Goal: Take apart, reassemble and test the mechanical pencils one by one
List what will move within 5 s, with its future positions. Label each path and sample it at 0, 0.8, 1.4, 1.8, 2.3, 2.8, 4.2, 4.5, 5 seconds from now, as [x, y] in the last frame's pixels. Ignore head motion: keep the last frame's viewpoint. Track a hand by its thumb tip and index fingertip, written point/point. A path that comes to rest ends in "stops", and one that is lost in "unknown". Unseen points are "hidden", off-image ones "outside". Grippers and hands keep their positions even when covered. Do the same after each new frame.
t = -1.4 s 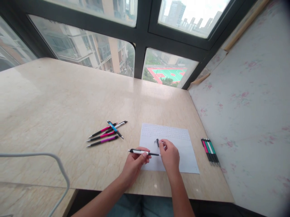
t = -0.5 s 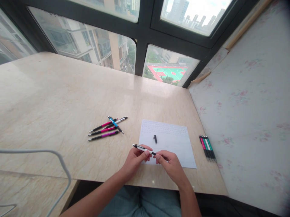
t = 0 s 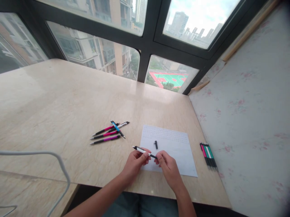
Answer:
black plastic front tube of pen: [154, 157] [155, 156] [156, 156] [158, 156] [169, 154] [160, 142] stops
right hand: [158, 156]/[155, 161] [159, 156]/[156, 163] [159, 159]/[156, 158] [162, 158]/[159, 160] [173, 158]/[171, 156] [163, 145]/[162, 145] [166, 159]/[163, 161] [168, 153]/[167, 154] [164, 153]/[160, 154]

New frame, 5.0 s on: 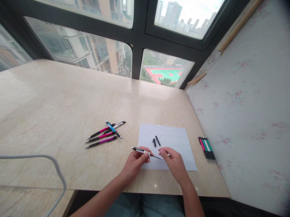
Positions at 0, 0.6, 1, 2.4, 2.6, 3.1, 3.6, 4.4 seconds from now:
white pen barrel with black clip: [141, 151] [141, 150] [141, 149] [140, 150] [141, 150] [156, 151] [171, 142] [170, 143]
thin black pen refill: [155, 157] [170, 147] [163, 143] stops
left hand: [150, 154]/[151, 153] [148, 152]/[149, 151] [148, 152]/[148, 152] [148, 154]/[147, 153] [148, 154]/[147, 150] [151, 158]/[152, 154] [150, 157]/[151, 157] [149, 157]/[150, 163]
right hand: [162, 151]/[159, 152] [174, 152]/[173, 155] [164, 151]/[161, 153] [169, 146]/[165, 143] [157, 156]/[152, 149] [161, 157]/[159, 155] [174, 149]/[173, 148] [177, 160]/[175, 166]

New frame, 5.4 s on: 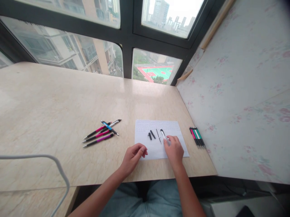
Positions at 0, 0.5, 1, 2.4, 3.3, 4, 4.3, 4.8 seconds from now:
white pen barrel with black clip: [164, 135] [140, 146] [139, 144] [136, 144] [137, 144] [138, 145] [138, 145] [137, 143]
left hand: [145, 148]/[146, 153] [145, 149]/[145, 148] [144, 145]/[144, 145] [138, 143]/[140, 144] [140, 144]/[141, 146] [140, 145]/[143, 147] [141, 145]/[142, 146] [139, 144]/[141, 144]
right hand: [166, 140]/[167, 138] [147, 154]/[144, 153] [160, 139]/[160, 136] [150, 145]/[146, 146] [146, 148]/[146, 150] [148, 150]/[145, 151] [147, 151]/[145, 149] [162, 140]/[162, 137]

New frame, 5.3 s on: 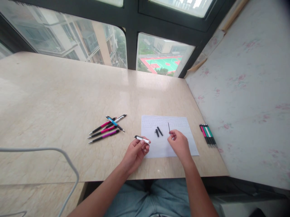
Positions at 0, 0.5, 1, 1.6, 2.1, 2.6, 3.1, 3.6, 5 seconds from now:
thin black pen refill: [170, 130] [163, 149] [158, 150] [158, 150] [158, 149] [155, 146] [153, 143] stops
left hand: [145, 141]/[146, 140] [145, 141]/[146, 140] [148, 143]/[150, 142] [149, 144]/[151, 144] [151, 146]/[153, 145] [146, 142]/[147, 140] [144, 140]/[145, 139] stops
right hand: [172, 137]/[169, 135] [171, 153]/[169, 155] [162, 152]/[160, 151] [162, 148]/[159, 144] [162, 148]/[159, 146] [170, 138]/[165, 132] [167, 136]/[163, 134] [165, 145]/[166, 145] [168, 137]/[168, 137]

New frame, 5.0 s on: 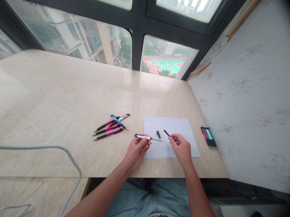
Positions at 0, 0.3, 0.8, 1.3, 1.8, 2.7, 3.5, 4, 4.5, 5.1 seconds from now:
white pen barrel with black clip: [143, 137] [142, 136] [144, 138] [142, 136] [146, 140] [148, 142] [148, 142] [149, 143] [149, 143] [146, 140]
black plastic front tube of pen: [167, 134] [169, 142] [163, 142] [168, 142] [160, 144] [162, 147] [161, 147] [162, 149] [162, 149] [160, 146]
left hand: [147, 139]/[148, 137] [146, 138]/[147, 136] [148, 140]/[149, 138] [147, 138]/[147, 136] [151, 142]/[152, 140] [155, 146]/[155, 143] [154, 145]/[155, 144] [155, 146]/[156, 144] [155, 147]/[156, 145] [153, 143]/[153, 141]
right hand: [170, 138]/[170, 138] [176, 144]/[173, 142] [170, 145]/[167, 144] [174, 145]/[172, 144] [168, 147]/[164, 146] [168, 145]/[165, 150] [165, 149]/[164, 154] [165, 148]/[164, 157] [164, 146]/[163, 157] [164, 137]/[165, 137]

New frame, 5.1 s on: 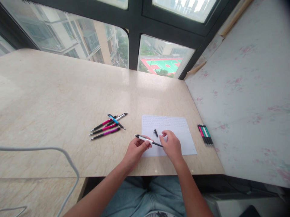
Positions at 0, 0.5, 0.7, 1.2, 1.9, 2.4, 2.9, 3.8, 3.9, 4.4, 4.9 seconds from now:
black rubber grip sleeve: [156, 133] [164, 135] [168, 141] [158, 144] [152, 138] [153, 139] [154, 140] [155, 141] stops
black plastic front tube of pen: [157, 144] [155, 140] [153, 139] [155, 143] hidden hidden hidden hidden hidden hidden hidden
small silver pen tip cone: [154, 133] [154, 133] [154, 133] [154, 133] [159, 137] [161, 141] [160, 141] [160, 142] [160, 142] hidden hidden
left hand: [150, 142]/[150, 140] [147, 139]/[147, 137] [146, 138]/[146, 136] [150, 142]/[151, 140] [145, 137]/[145, 135] [146, 138]/[145, 136] [147, 140]/[147, 137] [148, 140]/[147, 137] stops
right hand: [161, 135]/[162, 136] [165, 138]/[166, 138] [170, 143]/[170, 142] [159, 147]/[158, 144] [159, 137]/[158, 137] [162, 142]/[161, 140] [161, 143]/[160, 141] [161, 144]/[160, 144] [161, 143]/[160, 145] [163, 143]/[162, 152] [161, 144]/[161, 151]

